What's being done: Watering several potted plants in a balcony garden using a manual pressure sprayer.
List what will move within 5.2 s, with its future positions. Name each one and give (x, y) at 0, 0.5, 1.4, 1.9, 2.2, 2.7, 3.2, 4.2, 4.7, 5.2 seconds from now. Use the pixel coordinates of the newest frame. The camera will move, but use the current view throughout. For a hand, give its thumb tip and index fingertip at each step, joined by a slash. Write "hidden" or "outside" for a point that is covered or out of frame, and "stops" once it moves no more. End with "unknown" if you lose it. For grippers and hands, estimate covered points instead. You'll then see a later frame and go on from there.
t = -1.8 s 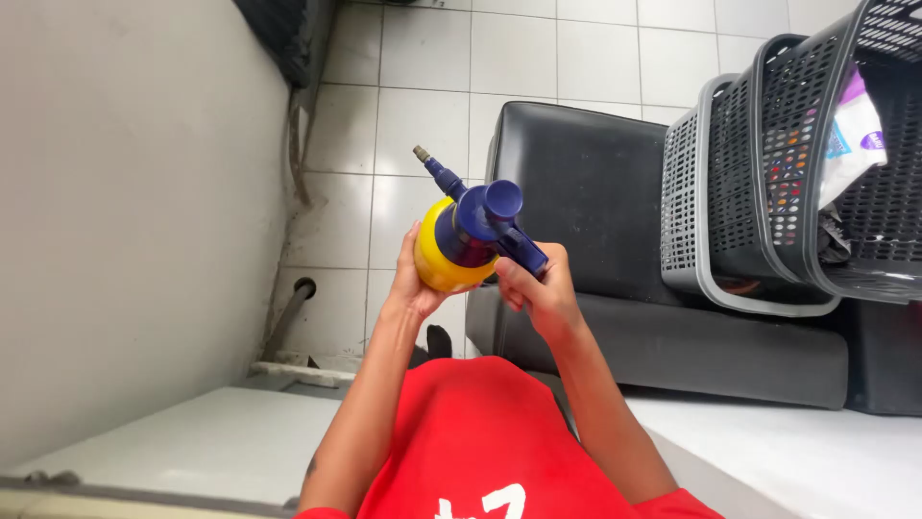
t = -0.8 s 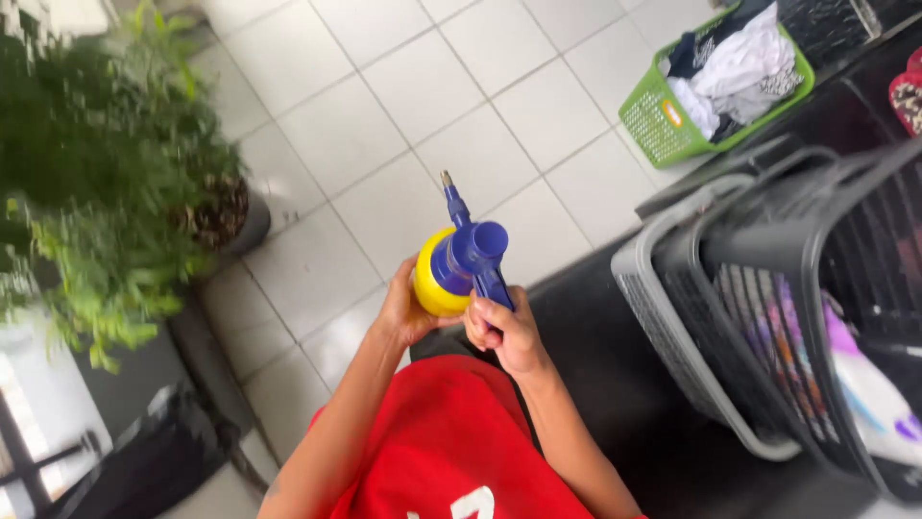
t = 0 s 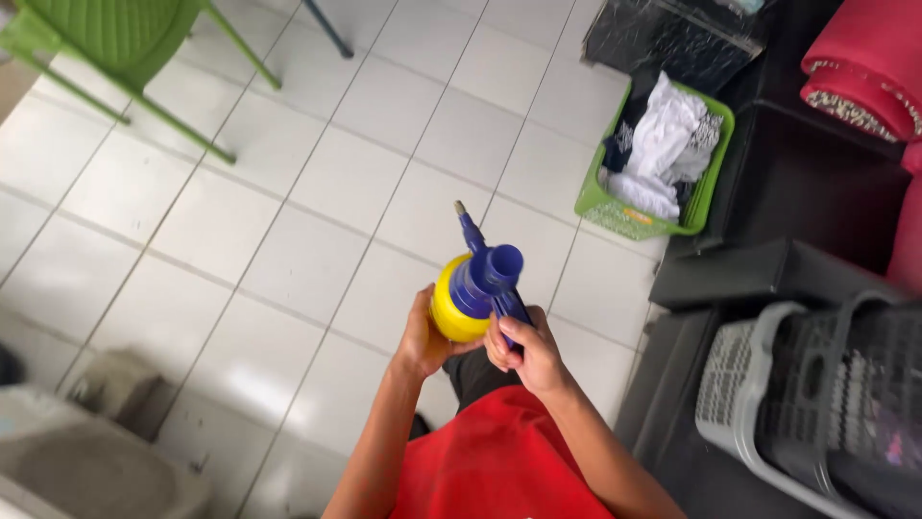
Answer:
yellow and blue pressure sprayer: (473, 291) outside outside outside outside outside outside outside outside outside
left hand: (424, 283)/(462, 285) (437, 20)/(447, 34) outside outside outside outside outside outside outside outside
right hand: (507, 318)/(508, 348) outside/(526, 22) outside outside outside outside outside outside outside outside

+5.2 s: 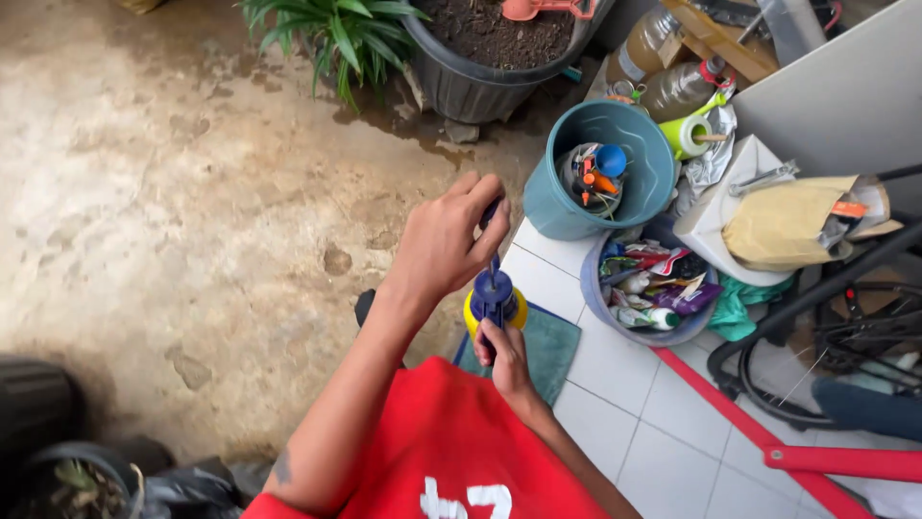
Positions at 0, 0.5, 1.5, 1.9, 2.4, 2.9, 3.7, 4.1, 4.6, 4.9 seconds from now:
yellow and blue pressure sprayer: (494, 300) (451, 146) (495, 48) (491, 70) (482, 55) (496, 110) (487, 57) (495, 30) (490, 41) (485, 8)
left hand: (505, 208)/(492, 207) (456, 14)/(443, 18) outside (505, 13)/(496, 22) outside (517, 72)/(505, 79) outside outside outside outside
right hand: (490, 322)/(484, 342) (463, 195)/(453, 217) (495, 68)/(482, 107) (493, 78)/(481, 115) (486, 89)/(478, 123) (490, 110)/(485, 138) (485, 87)/(483, 115) (493, 44)/(490, 71) (486, 46)/(486, 61) (484, 68)/(482, 82)

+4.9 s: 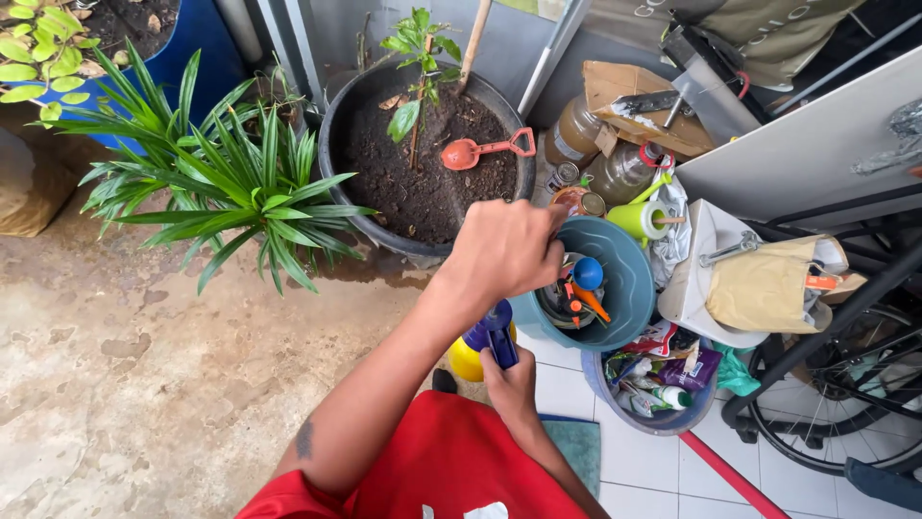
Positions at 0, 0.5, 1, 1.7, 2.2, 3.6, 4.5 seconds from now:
yellow and blue pressure sprayer: (486, 337) (504, 346) (496, 333) (473, 335) (472, 299) (472, 336) (477, 352)
left hand: (555, 242)/(549, 230) (590, 252)/(582, 237) (580, 234)/(570, 220) (545, 235)/(515, 242) (499, 217)/(491, 222) (517, 225)/(512, 229) (529, 269)/(514, 277)
right hand: (485, 349)/(487, 364) (492, 341)/(494, 357) (491, 333)/(494, 350) (466, 355)/(476, 359) (455, 309)/(465, 313) (451, 361)/(462, 368) (460, 367)/(473, 372)

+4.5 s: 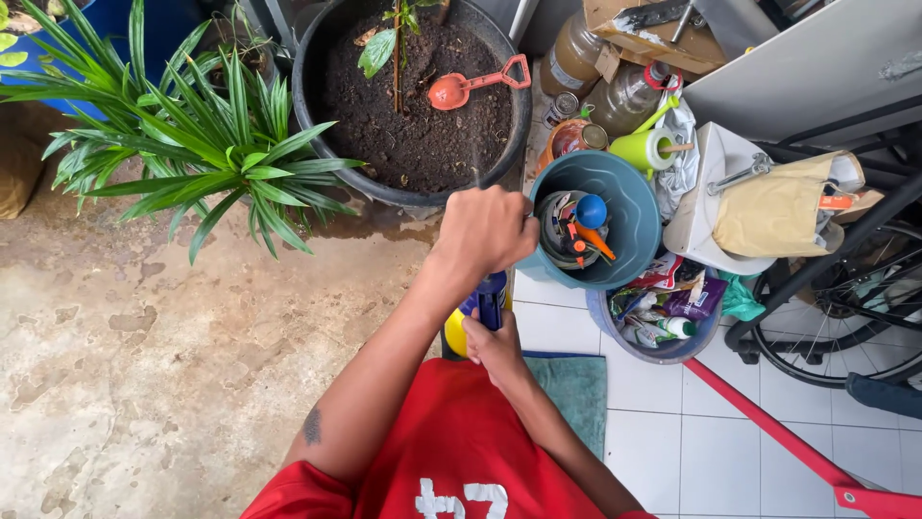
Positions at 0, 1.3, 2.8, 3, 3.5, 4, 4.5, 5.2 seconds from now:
yellow and blue pressure sprayer: (480, 304) (470, 328) (464, 333) (475, 330) (522, 289) (529, 281) (475, 313) (367, 346)
left hand: (529, 214)/(513, 224) (526, 234)/(509, 238) (486, 252)/(472, 261) (499, 259)/(484, 264) (558, 192)/(543, 200) (521, 214)/(514, 229) (457, 247)/(452, 262) (332, 288)/(337, 291)
right hand: (464, 320)/(477, 324) (458, 334)/(472, 345) (462, 340)/(476, 350) (471, 336)/(483, 344) (493, 309)/(509, 319) (507, 304)/(514, 307) (476, 338)/(489, 342) (358, 368)/(367, 372)

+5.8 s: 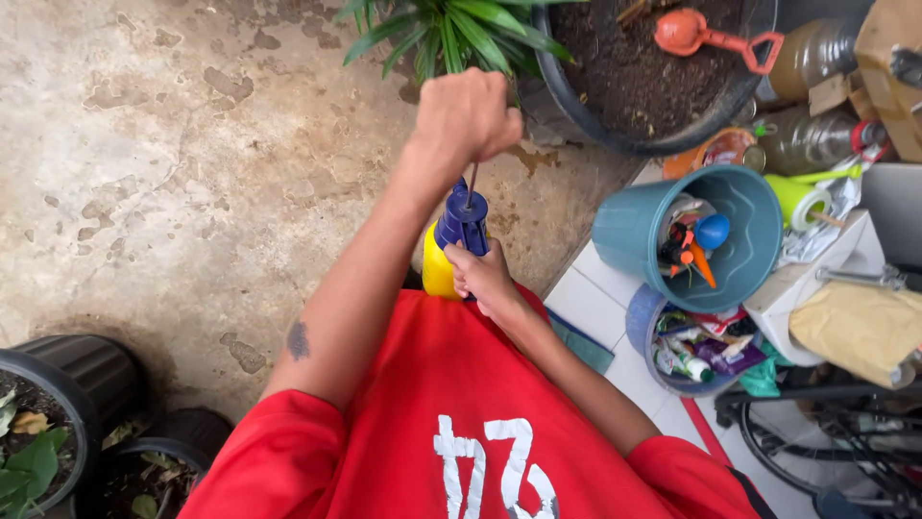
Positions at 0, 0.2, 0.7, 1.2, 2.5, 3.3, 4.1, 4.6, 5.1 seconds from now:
yellow and blue pressure sprayer: (455, 239) (461, 237) (459, 232) (445, 224) (436, 222) (432, 234) (462, 262) (486, 300) (454, 311)
left hand: (506, 101)/(488, 102) (509, 118)/(489, 119) (496, 134)/(475, 137) (479, 98)/(465, 101) (466, 118)/(458, 121) (460, 111)/(452, 119) (530, 150)/(509, 154) (536, 211)/(523, 217) (501, 242)/(490, 240)
right hand: (446, 248)/(466, 259) (450, 239)/(468, 250) (446, 220)/(459, 230) (439, 230)/(455, 240) (430, 224)/(447, 239) (431, 246)/(444, 252) (453, 257)/(467, 273) (480, 294)/(489, 308) (455, 297)/(462, 311)

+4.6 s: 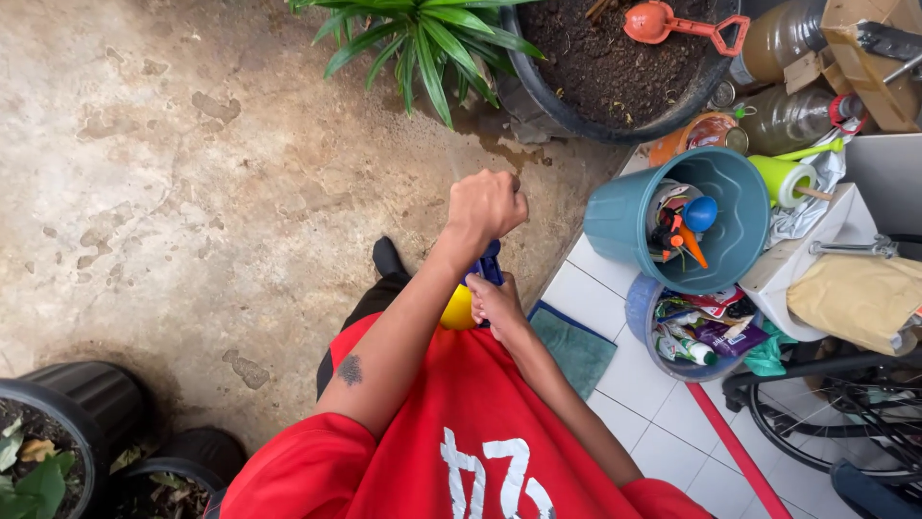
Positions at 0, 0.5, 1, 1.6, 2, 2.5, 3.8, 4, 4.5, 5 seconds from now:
yellow and blue pressure sprayer: (474, 285) (443, 299) (325, 269) (259, 164) (257, 79) outside outside outside outside outside
left hand: (515, 194)/(503, 201) (483, 228)/(474, 226) (376, 215)/(363, 213) (319, 116)/(313, 113) (312, 14)/(315, 21) outside outside outside outside outside
right hand: (469, 281)/(478, 294) (444, 286)/(452, 299) (330, 266)/(329, 287) (259, 151)/(260, 180) (259, 73)/(255, 88) outside/(176, 18) (105, 28)/(116, 36) (119, 22)/(136, 36) outside outside

